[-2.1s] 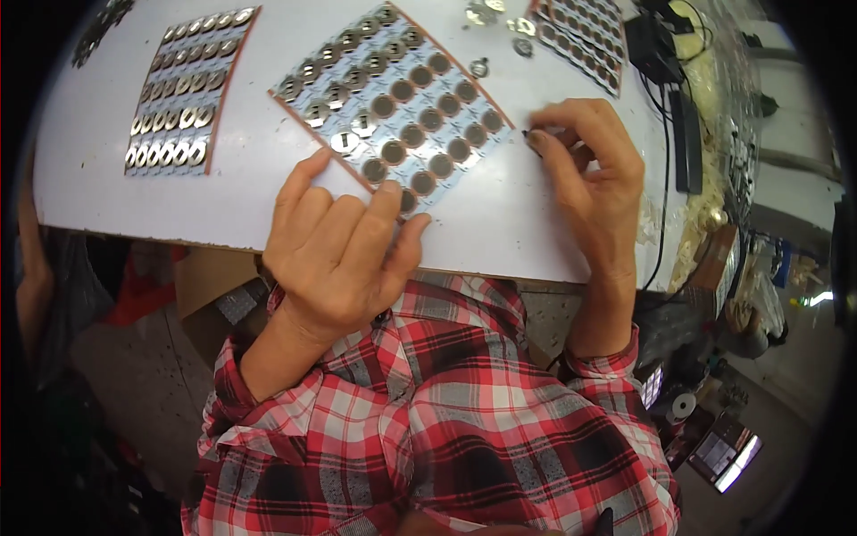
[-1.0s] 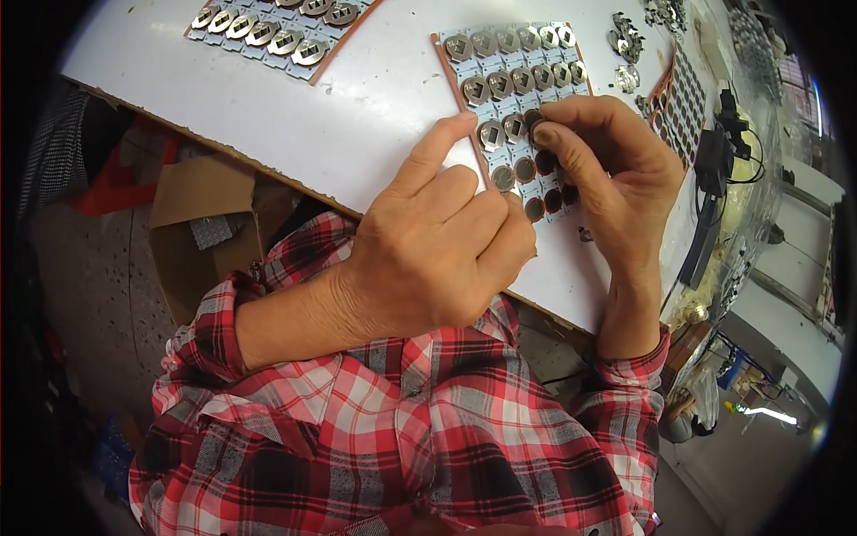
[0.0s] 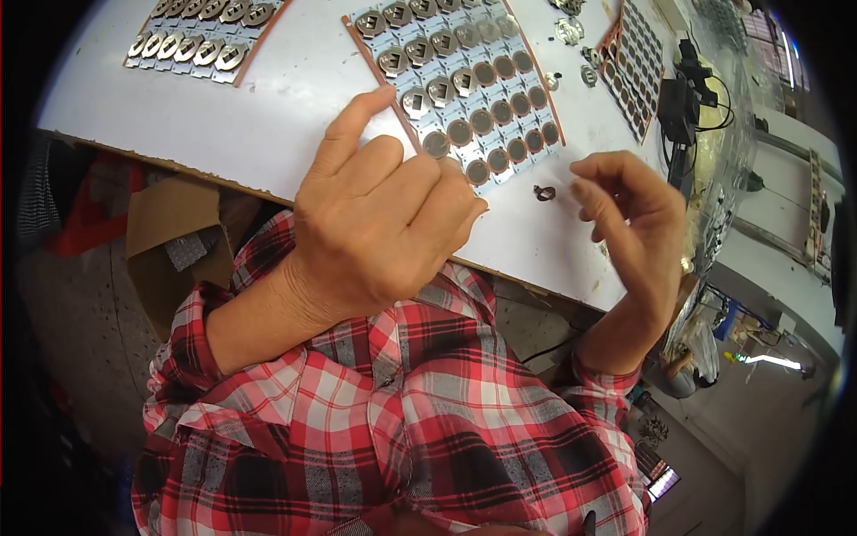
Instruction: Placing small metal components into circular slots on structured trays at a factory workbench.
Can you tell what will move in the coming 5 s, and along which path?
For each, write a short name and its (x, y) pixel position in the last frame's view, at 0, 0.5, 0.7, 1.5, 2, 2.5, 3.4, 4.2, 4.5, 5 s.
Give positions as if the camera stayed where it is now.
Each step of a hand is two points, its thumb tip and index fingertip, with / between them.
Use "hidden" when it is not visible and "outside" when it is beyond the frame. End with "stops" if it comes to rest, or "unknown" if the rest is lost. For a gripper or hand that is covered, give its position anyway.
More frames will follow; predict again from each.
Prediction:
round silver metal clip: (544, 193) (543, 120) (504, 85) (491, 83) (486, 87) stops
round silver metal clip: (552, 80) (552, 80) (552, 80) (552, 80) (552, 80) (545, 75) (504, 89) stops
round silver metal clip: (588, 75) (588, 75) (588, 75) (588, 75) (588, 75) (588, 75) (588, 75) (588, 75) (567, 79) (571, 93)
left hand: (467, 200)/(453, 168) (465, 202)/(456, 170) (459, 206)/(474, 151) (465, 207)/(471, 159) (475, 201)/(450, 164) (467, 202)/(449, 169) (484, 207)/(483, 141) (484, 192)/(470, 139) stops
right hand: (575, 188)/(577, 171) (564, 110)/(553, 98) (518, 81)/(505, 72) (503, 89)/(496, 69) (564, 93)/(561, 67) (562, 72)/(549, 54) (522, 101)/(510, 80) (602, 82)/(601, 68) (577, 88)/(578, 76) (597, 91)/(597, 72)

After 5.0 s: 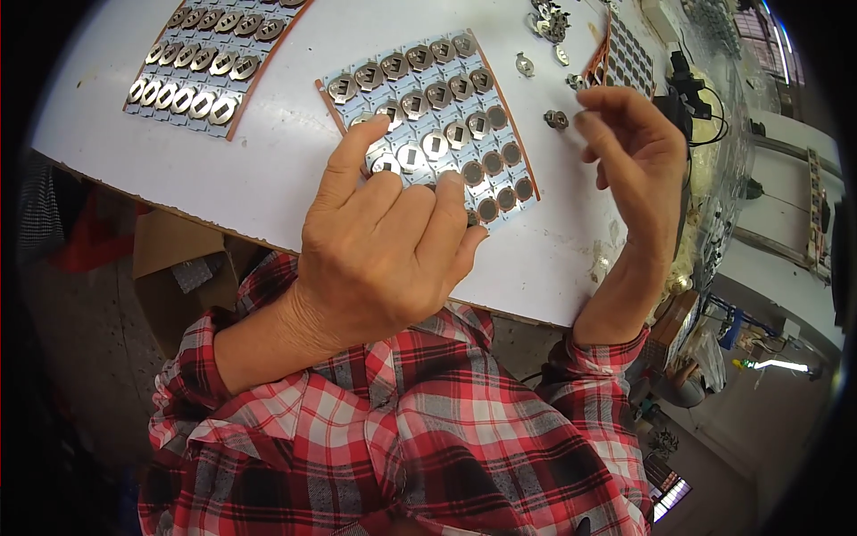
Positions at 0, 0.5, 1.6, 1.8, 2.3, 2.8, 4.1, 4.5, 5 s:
round silver metal clip: (556, 119) (564, 115) (565, 91) (565, 86) (563, 94) (569, 94) (561, 123) (556, 98) (579, 102)
round silver metal clip: hidden hidden hidden hidden hidden hidden hidden (560, 114) (579, 132)
left hand: (468, 225)/(452, 178) (502, 127)/(513, 94) (543, 91)/(554, 92) (538, 96)/(569, 80) (538, 94)/(554, 91) (543, 95)/(542, 99) (534, 112)/(527, 124) (524, 94)/(518, 109) (558, 81)/(548, 100)
right hand: (582, 116)/(581, 95) (562, 123)/(548, 99) (568, 99)/(563, 84) (576, 100)/(575, 77) (570, 101)/(566, 74) (568, 100)/(564, 75) (559, 130)/(567, 108) (561, 129)/(568, 112) (593, 108)/(574, 89)

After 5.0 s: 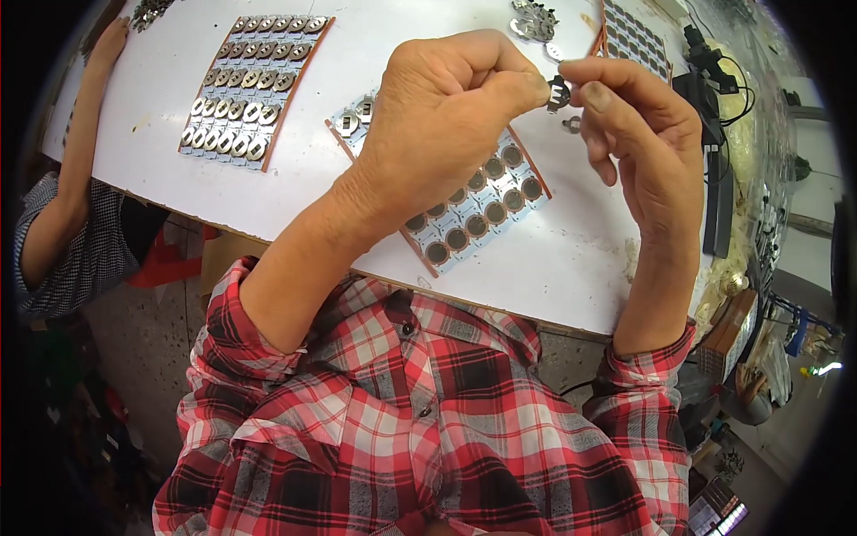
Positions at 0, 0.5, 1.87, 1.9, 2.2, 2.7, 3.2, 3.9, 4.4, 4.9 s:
round silver metal clip: (557, 92) (549, 84) (505, 123) (500, 125) (498, 127) (497, 125) (496, 126) (498, 109) stops
round silver metal clip: (573, 125) hidden hidden hidden hidden hidden hidden hidden (444, 204) (445, 204)
left hand: (534, 77)/(532, 98) (530, 73)/(535, 89) (484, 241)/(468, 170) (483, 245)/(466, 173) (486, 250)/(467, 174) (489, 245)/(467, 175) (490, 243)/(467, 176) (429, 202)/(415, 153) (387, 187)/(392, 140) (396, 164)/(394, 145)
right hand: (579, 96)/(560, 82) (565, 95)/(551, 65) (522, 116)/(515, 98) (513, 119)/(508, 101) (505, 124)/(501, 107) (512, 126)/(500, 112) (516, 128)/(500, 111) (539, 107)/(523, 86) (463, 204)/(450, 184) (467, 202)/(456, 185)

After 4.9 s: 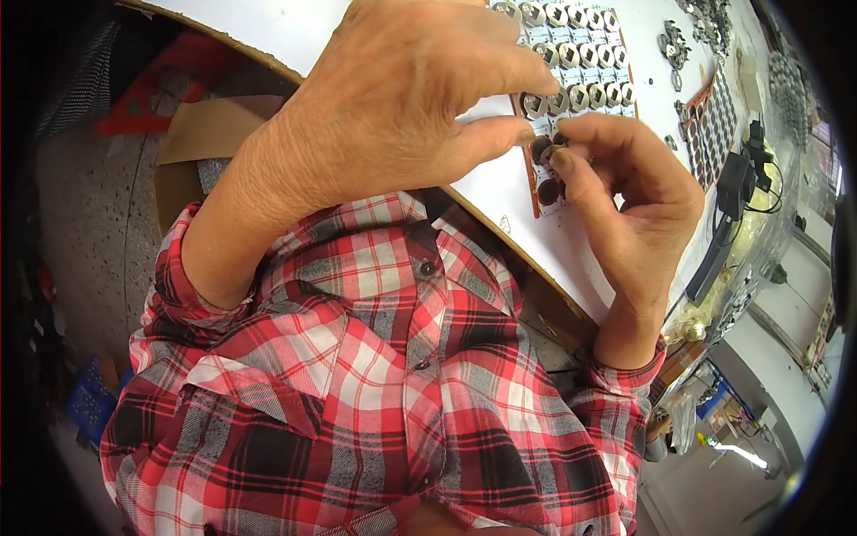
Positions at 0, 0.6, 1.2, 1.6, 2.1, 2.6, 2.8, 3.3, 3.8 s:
round silver metal clip: hidden hidden hidden (688, 106) (703, 134) (681, 105) (677, 113) (757, 160) hidden
small yellow fruit pits: hidden hidden hidden hidden (612, 88) (533, 12) outside (139, 145) (167, 145)
left hand: (526, 87)/(555, 71) (523, 119)/(539, 77) (597, 225)/(583, 251) (716, 403)/(659, 412) outside/(637, 66) unknown
right hand: (565, 161)/(564, 139) (565, 160)/(561, 145) (669, 122)/(667, 101) (709, 116)/(706, 103) (715, 144)/(715, 131) (687, 122)/(689, 111) (685, 126)/(686, 113) (772, 198)/(761, 156) unknown

